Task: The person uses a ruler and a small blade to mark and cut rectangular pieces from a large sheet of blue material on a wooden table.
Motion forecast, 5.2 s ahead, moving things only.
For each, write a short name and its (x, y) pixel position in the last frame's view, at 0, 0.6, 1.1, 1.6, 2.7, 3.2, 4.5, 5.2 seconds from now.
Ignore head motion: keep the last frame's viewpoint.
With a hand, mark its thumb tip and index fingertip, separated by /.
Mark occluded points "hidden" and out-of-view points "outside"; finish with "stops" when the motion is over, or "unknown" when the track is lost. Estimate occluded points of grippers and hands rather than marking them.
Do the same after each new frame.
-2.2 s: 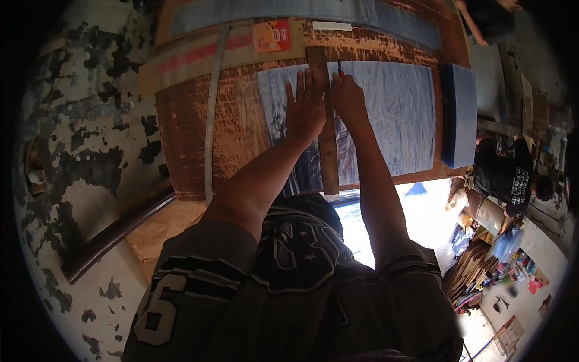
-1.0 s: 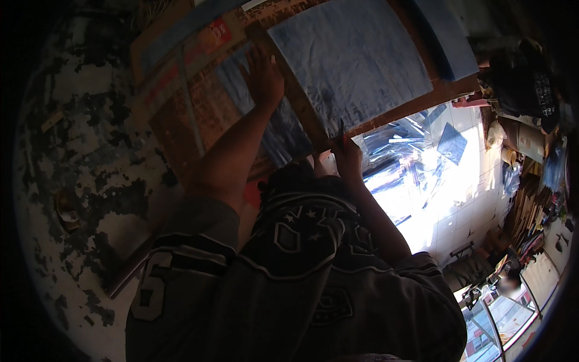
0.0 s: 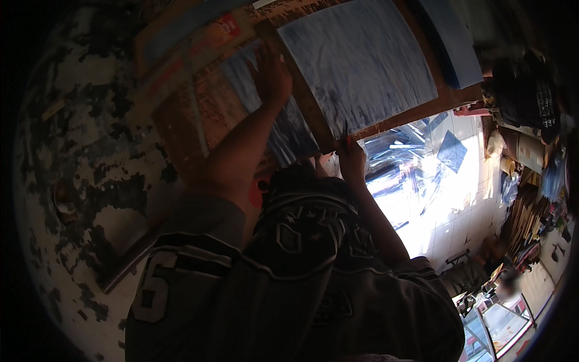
red utility knife: (346, 136) (347, 135) (349, 136) (348, 136) (344, 132) (343, 131) (358, 112) (289, 35)
right hand: (336, 141)/(341, 144) (337, 142)/(342, 145) (338, 143)/(343, 146) (338, 142)/(342, 146) (334, 140)/(340, 142) (333, 140)/(339, 141) (346, 121)/(355, 120) (287, 48)/(292, 44)

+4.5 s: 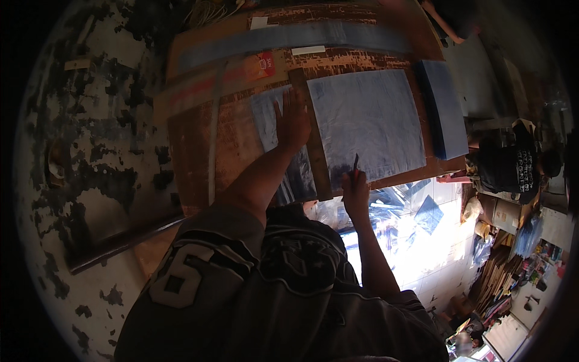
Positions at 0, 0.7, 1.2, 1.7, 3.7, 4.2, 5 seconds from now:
red utility knife: (356, 168) (312, 87) (312, 94) (320, 130) (313, 85) (318, 107) (352, 183)
right hand: (344, 174)/(351, 175) (308, 98)/(313, 95) (309, 105)/(311, 102) (316, 142)/(320, 138) (308, 91)/(312, 93) (316, 121)/(317, 117) (348, 189)/(352, 191)

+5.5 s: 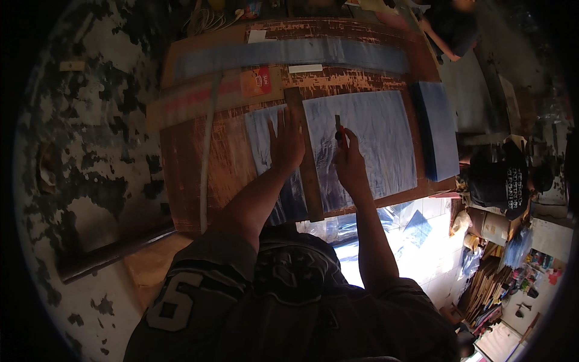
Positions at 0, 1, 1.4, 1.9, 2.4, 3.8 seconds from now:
red utility knife: (340, 132) (312, 110) (304, 111) (312, 146) (329, 221) (306, 106)
right hand: (342, 147)/(345, 133) (309, 125)/(316, 102) (302, 126)/(306, 104) (312, 163)/(316, 139) (324, 242)/(332, 215) (307, 123)/(310, 100)

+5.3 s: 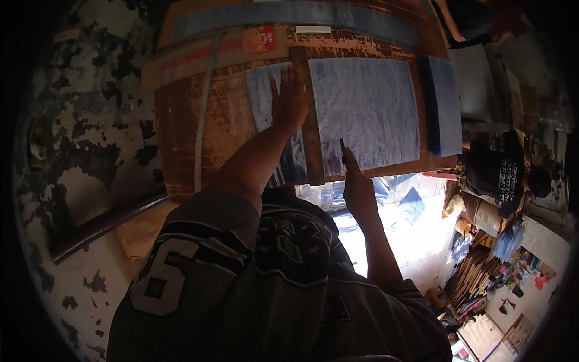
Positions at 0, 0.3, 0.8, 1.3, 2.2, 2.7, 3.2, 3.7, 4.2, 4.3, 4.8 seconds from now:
red utility knife: (345, 155) (322, 70) (312, 70) (324, 158) (330, 77) (312, 66) (325, 165) (329, 196) (327, 85) (322, 67) (318, 79)
right hand: (350, 172)/(350, 151) (325, 84)/(326, 63) (309, 84)/(314, 64) (322, 181)/(330, 154) (332, 89)/(334, 70) (308, 79)/(314, 60) (330, 187)/(330, 160) (326, 218)/(334, 191) (327, 101)/(332, 77) (321, 85)/(326, 62) (313, 90)/(321, 74)

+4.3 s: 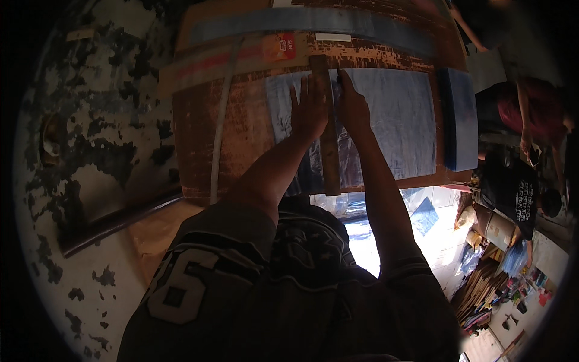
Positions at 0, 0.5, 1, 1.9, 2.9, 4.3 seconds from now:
red utility knife: (339, 77) (335, 89) (344, 201) (329, 72) (347, 208) (374, 172)
right hand: (338, 94)/(343, 72) (330, 100)/(338, 83) (342, 225)/(350, 198) (332, 83)/(332, 66) (350, 227)/(351, 204) (375, 195)/(380, 173)

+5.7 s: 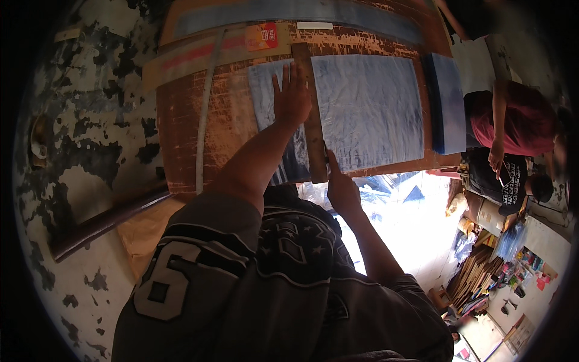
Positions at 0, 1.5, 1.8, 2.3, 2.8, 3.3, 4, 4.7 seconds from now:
red utility knife: (327, 155) (314, 73) (317, 80) stops
right hand: (329, 181)/(333, 154) (310, 86)/(317, 67) (312, 92)/(320, 72) (320, 94)/(327, 75) stops

